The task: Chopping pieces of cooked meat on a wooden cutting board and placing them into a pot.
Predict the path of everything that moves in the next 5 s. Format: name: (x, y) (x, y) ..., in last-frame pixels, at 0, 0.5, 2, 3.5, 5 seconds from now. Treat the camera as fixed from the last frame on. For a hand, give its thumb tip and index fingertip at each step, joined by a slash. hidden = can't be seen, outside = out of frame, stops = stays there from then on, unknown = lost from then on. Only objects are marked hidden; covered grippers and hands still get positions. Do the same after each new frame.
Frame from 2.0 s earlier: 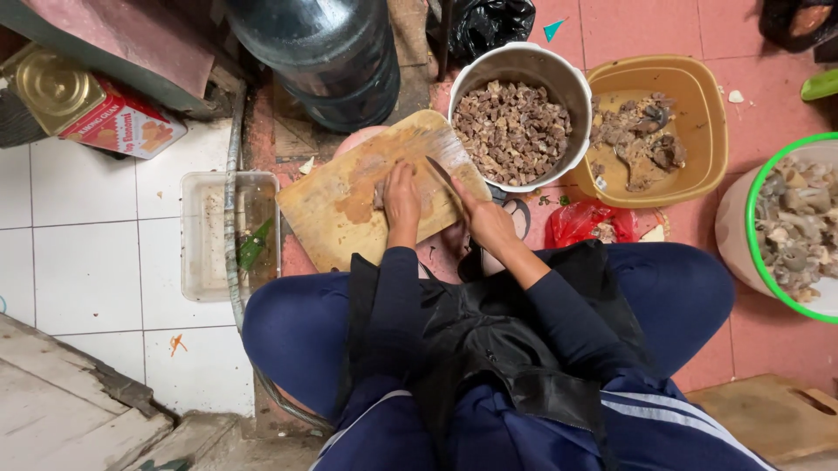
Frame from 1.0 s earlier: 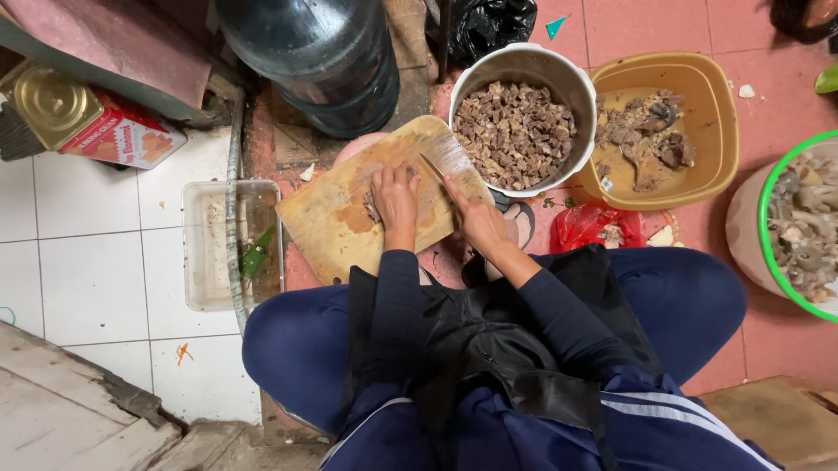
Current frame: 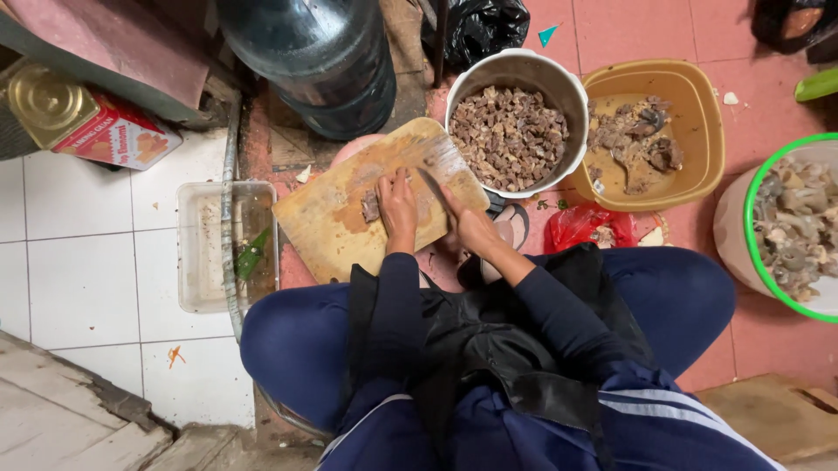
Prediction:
kitchen knife: (437, 191) (414, 188) (443, 176) (413, 181) (426, 185)
grey-brown chunk of cooked meat: (371, 205) (371, 205) (411, 181) (399, 182) (366, 187)
left hand: (408, 181)/(405, 171) (408, 182)/(408, 178) (426, 183)/(413, 170) (403, 188)/(401, 177) (410, 177)/(405, 171)
right hand: (448, 216)/(440, 187) (440, 210)/(419, 185) (462, 210)/(449, 179) (442, 210)/(419, 182) (459, 215)/(435, 190)

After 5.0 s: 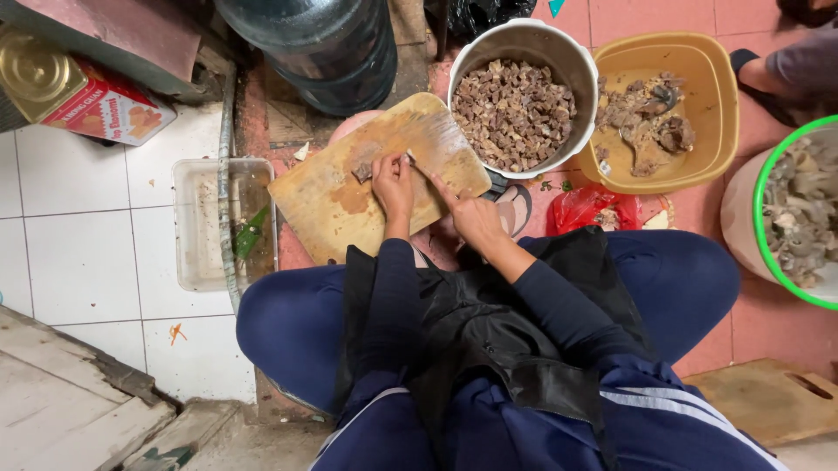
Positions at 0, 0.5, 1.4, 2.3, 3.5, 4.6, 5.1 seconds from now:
kitchen knife: (424, 171) (406, 153) (421, 173) (429, 180) (408, 177) (441, 181) (425, 167)
grey-brown chunk of cooked meat: (363, 171) (363, 171) (363, 171) (363, 171) (383, 167) (385, 157) (398, 157)
right hand: (458, 203)/(434, 176) (433, 186)/(411, 156) (458, 201)/(432, 174) (455, 209)/(436, 180) (437, 205)/(415, 176) (455, 204)/(446, 174) (456, 196)/(433, 168)

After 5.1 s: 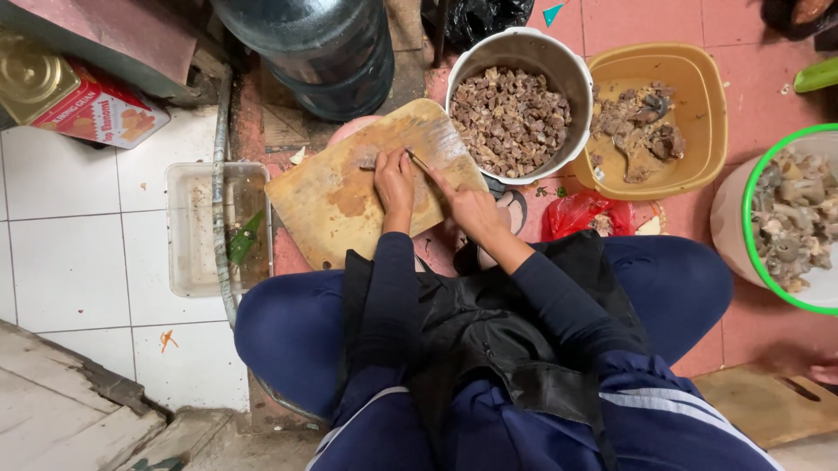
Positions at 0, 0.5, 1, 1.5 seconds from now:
kitchen knife: (424, 167) (415, 162) (428, 172) (407, 157)
right hand: (455, 197)/(433, 169) (441, 196)/(422, 164) (458, 196)/(435, 171) (440, 179)/(418, 153)

